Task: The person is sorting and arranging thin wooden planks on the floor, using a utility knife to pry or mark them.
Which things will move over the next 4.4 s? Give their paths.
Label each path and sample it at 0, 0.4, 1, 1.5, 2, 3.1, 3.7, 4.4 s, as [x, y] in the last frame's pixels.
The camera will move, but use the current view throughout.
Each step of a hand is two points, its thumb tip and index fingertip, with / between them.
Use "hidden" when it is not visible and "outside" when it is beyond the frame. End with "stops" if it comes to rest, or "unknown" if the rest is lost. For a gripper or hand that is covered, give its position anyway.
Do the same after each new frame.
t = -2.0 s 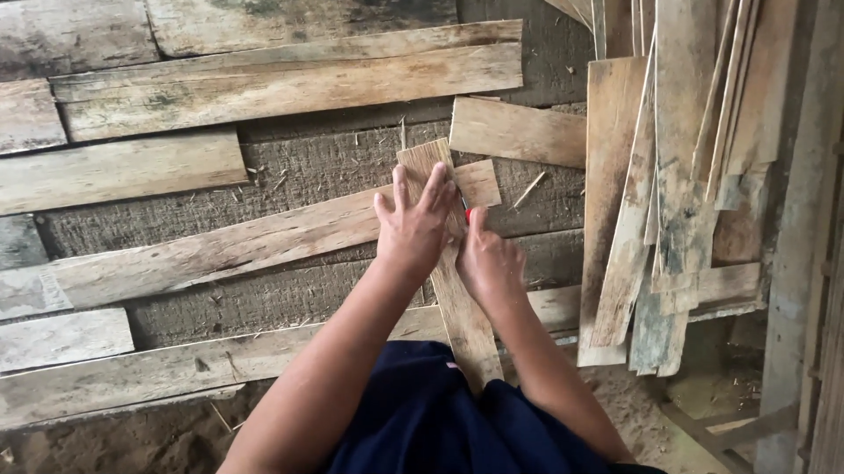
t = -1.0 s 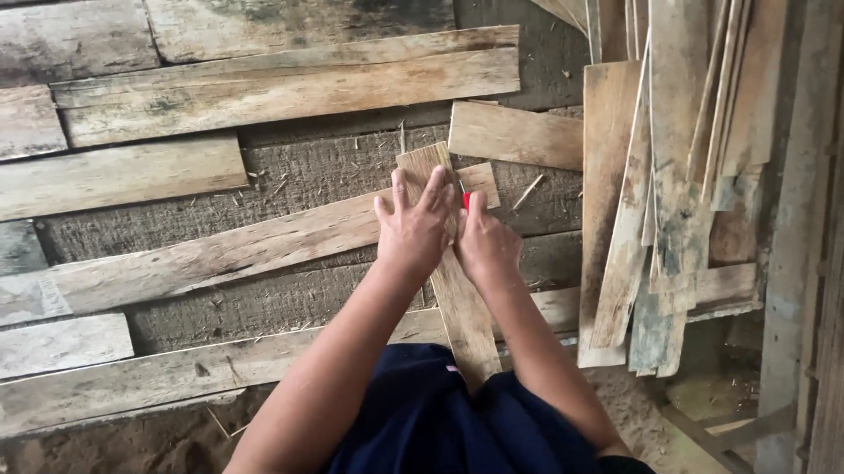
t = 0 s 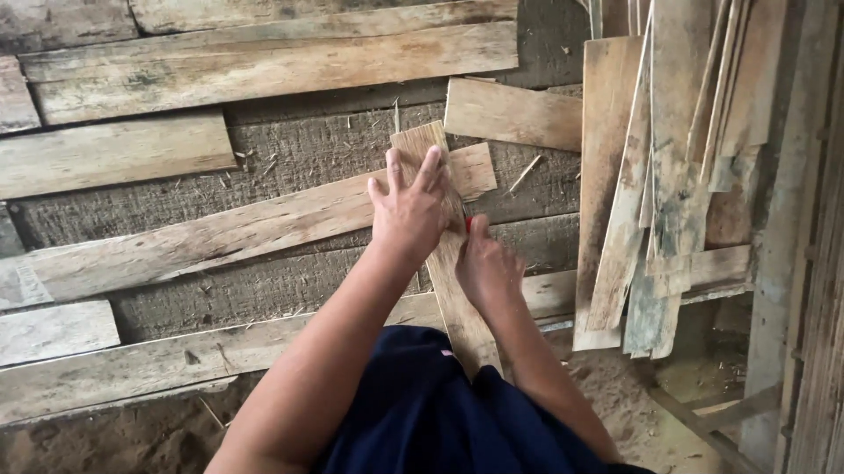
red utility knife: [468, 221] [472, 205] [461, 188] [469, 231] [458, 172] [500, 235] [639, 252] [680, 241]
short tan plank: [447, 250] [447, 254] [446, 250] [446, 253] [445, 248] [468, 239] [624, 207] [663, 197]
long pinkish speckled plank: [261, 226] [261, 226] [261, 226] [261, 226] [261, 226] [284, 223] [268, 217] [300, 160]
left hand: [439, 221]/[443, 174] [440, 223]/[441, 174] [435, 216]/[443, 174] [442, 217]/[441, 173] [433, 212]/[440, 169] [389, 204]/[410, 155] [391, 166]/[399, 141] [171, 197]/[155, 186]
right hand: [468, 246]/[476, 234] [469, 219]/[477, 218] [462, 204]/[470, 190] [470, 255]/[477, 246] [454, 187]/[467, 182] [487, 261]/[495, 255] [614, 241]/[630, 244] [656, 227]/[679, 225]

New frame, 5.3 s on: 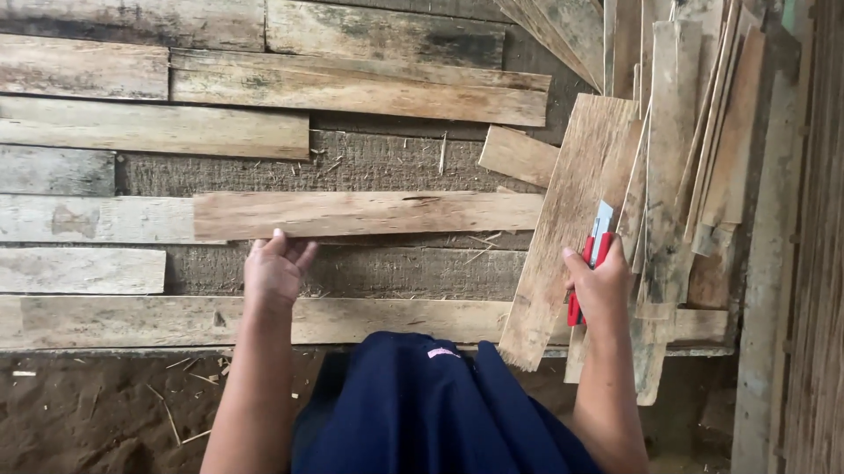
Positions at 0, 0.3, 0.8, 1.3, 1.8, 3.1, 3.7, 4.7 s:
red utility knife: [591, 259] [617, 262] [546, 268] [483, 267] [467, 269] [561, 279] [577, 278] [556, 258]
short tan plank: [570, 230] [602, 225] [513, 256] [466, 241] [455, 240] [567, 253] [578, 249] hidden
long pinkish speckled plank: [369, 215] [375, 210] [380, 206] [385, 208] [390, 206] [374, 204] [400, 206] outside
left hand: [273, 232]/[273, 229] [305, 226]/[311, 239] [436, 229]/[443, 193] [436, 229]/[450, 193] [449, 231]/[452, 195] [382, 195]/[387, 185] [374, 215]/[382, 173] [514, 172]/[497, 151]
right hand: [569, 256]/[587, 245] [595, 253]/[617, 244] [528, 263]/[544, 252] [458, 292]/[491, 257] [444, 293]/[478, 259] [516, 283]/[569, 270] [532, 278]/[590, 266] [521, 257]/[542, 245]

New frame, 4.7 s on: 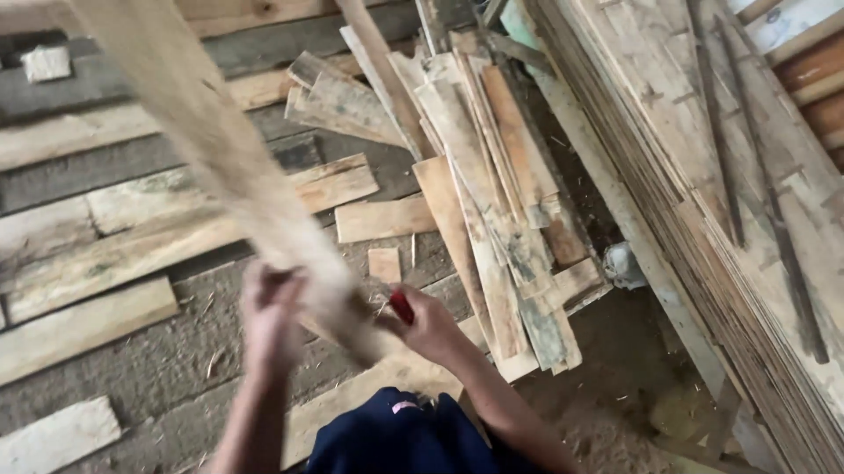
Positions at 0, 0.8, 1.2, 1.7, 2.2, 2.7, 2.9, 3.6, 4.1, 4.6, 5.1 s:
red utility knife: [400, 307] [517, 252] [530, 255] [515, 266] [557, 287] [465, 322] [409, 362] [457, 298] [351, 320] [339, 334] [289, 324]
short tan plank: hidden [306, 329] [306, 329] [306, 329] [306, 329] [306, 329] [352, 339] [427, 272] [397, 285] [357, 302] [357, 302]
long pinkish speckled plank: [218, 158] [444, 240] [411, 233] [409, 244] [432, 230] [459, 227] [459, 227] hidden hidden hidden hidden
long grey-green plank: hidden [467, 139] [456, 145] [451, 150] [489, 131] [243, 230] [207, 269] [93, 354] [277, 347] [283, 309] [232, 312]
left hand: [304, 270]/[284, 262] [456, 268]/[445, 258] [422, 272]/[414, 263] [418, 276]/[412, 266] [458, 262]/[430, 245] [349, 261]/[356, 253] [317, 295]/[327, 281] [216, 391]/[210, 362] [218, 429]/[210, 373] outside/[42, 464] outside
right hand: [366, 325]/[385, 302] [505, 257]/[514, 241] [527, 257]/[525, 244] [499, 269]/[503, 267] [546, 261]/[551, 261] [457, 326]/[455, 311] [395, 378]/[405, 330] [432, 314]/[460, 275] [329, 297]/[337, 287] [323, 306]/[322, 305] [263, 299]/[279, 299]

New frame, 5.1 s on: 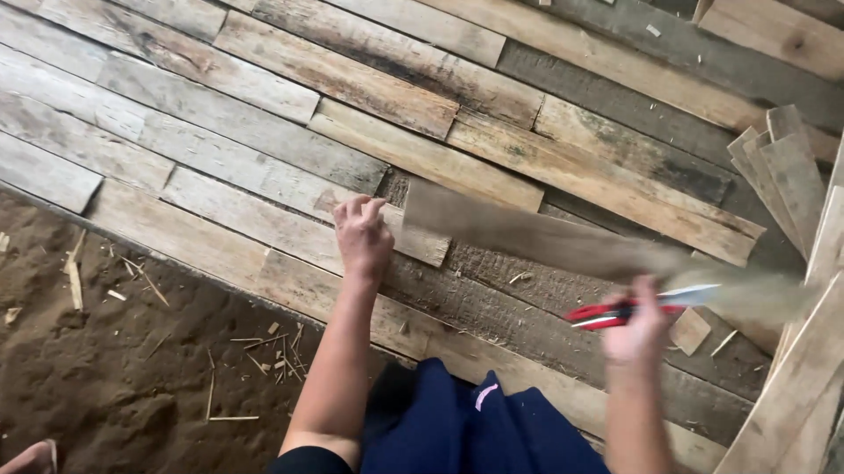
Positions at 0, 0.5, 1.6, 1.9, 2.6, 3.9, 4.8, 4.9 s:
red utility knife: [637, 307] [585, 213] [591, 298] [600, 303] [590, 290] [534, 253] [680, 365] [670, 371]
small square wood offcut: [690, 330] [690, 330] [690, 330] [690, 330] [690, 330] [690, 330] [661, 357] [652, 358]
long grey-green plank: [600, 253] [537, 232] [507, 238] [525, 264] [510, 244] stops
left hand: [380, 220]/[385, 204] [511, 218]/[511, 211] [358, 232]/[362, 200] [362, 222]/[367, 193] [384, 215]/[380, 187] [480, 244]/[491, 208] [492, 251]/[491, 217] [489, 251]/[488, 215]
right hand: [647, 273]/[652, 284] [547, 208]/[571, 163] [572, 310]/[586, 254] [566, 307]/[574, 255] [564, 300]/[565, 246] [526, 254]/[529, 240] [673, 369]/[677, 366] [649, 367]/[675, 363]

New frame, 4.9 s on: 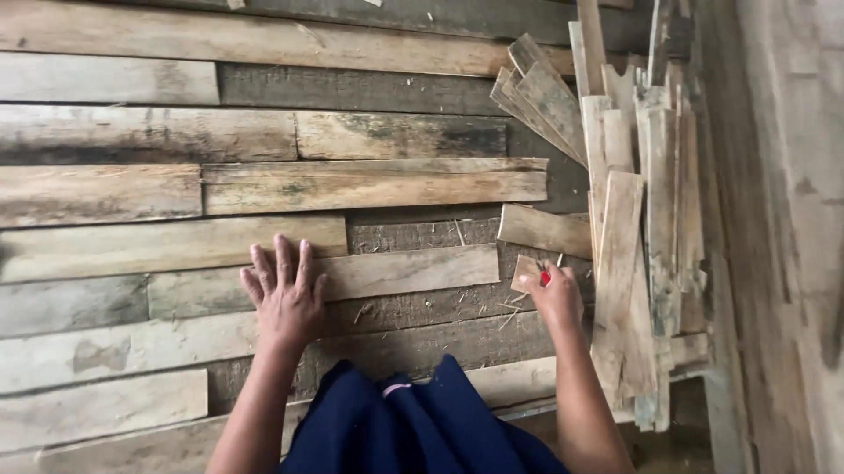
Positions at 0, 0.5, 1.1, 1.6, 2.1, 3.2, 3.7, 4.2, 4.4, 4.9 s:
red utility knife: [545, 276] [543, 272] [489, 156] [396, 261] [518, 269] [624, 330] [606, 337] [584, 349] [586, 350] [626, 351]
short tan plank: [617, 276] [617, 276] [617, 276] [617, 276] [617, 276] [697, 246] [664, 238] [644, 236] [644, 234] [690, 236]
long pinkish speckled plank: hidden hidden hidden hidden hidden [583, 235] [580, 236] [574, 232] [577, 217] [578, 167]
small square wood offcut: [526, 274] [523, 285] [485, 150] outside stops
left hand: [327, 279]/[307, 243] [318, 286]/[297, 250] [321, 286]/[305, 254] [328, 292]/[305, 261] [388, 339]/[403, 296] [566, 312]/[555, 308] [571, 316]/[559, 316] [564, 306]/[551, 299] [561, 305]/[554, 301] [598, 281]/[590, 279]
right hand: [527, 283]/[547, 265] [533, 285]/[541, 268] [468, 172]/[471, 156] [388, 277]/[377, 257] [509, 276]/[515, 269] [594, 313]/[621, 297] [585, 321]/[605, 306] [563, 338]/[581, 324] [566, 339]/[580, 323] [608, 340]/[617, 333]

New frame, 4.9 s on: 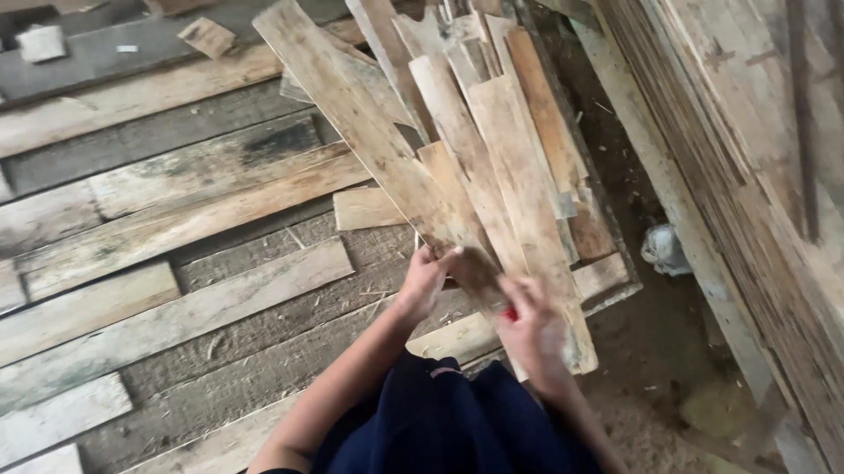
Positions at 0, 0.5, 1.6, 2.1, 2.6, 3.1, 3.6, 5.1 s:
red utility knife: [509, 315] [566, 288] [561, 299] [513, 314] [522, 309] [550, 271] [559, 276] [538, 294]
short tan plank: [512, 180] [512, 180] [531, 203] hidden hidden hidden hidden hidden
long pinkish speckled plank: [380, 151] [442, 162] [494, 172] hidden hidden hidden hidden hidden
wide orange-brown plank: [455, 211] [455, 211] [458, 251] [448, 229] [403, 196] [403, 196] hidden hidden
pale whitish plank: [459, 147] [459, 147] [459, 147] [517, 170] [478, 179] [441, 68] stops
reddish rough-grained plank: hidden hidden hidden hidden [471, 231] [440, 215] stops
long dark-stained plank: hidden hidden hidden hidden hidden [495, 135] [503, 116] [467, 158]
left hand: [465, 251]/[464, 251] [455, 240]/[450, 230] [447, 261]/[449, 263] [444, 245]/[460, 254] [444, 290]/[436, 285] [441, 295]/[427, 257] [490, 258]/[494, 237] [476, 250]/[464, 251]
right hand: [490, 308]/[494, 299] [541, 292]/[544, 287] [544, 293]/[558, 282] [496, 316]/[499, 299] [508, 302]/[510, 301] [517, 269]/[543, 234] [545, 264]/[550, 249] [519, 291]/[518, 275]

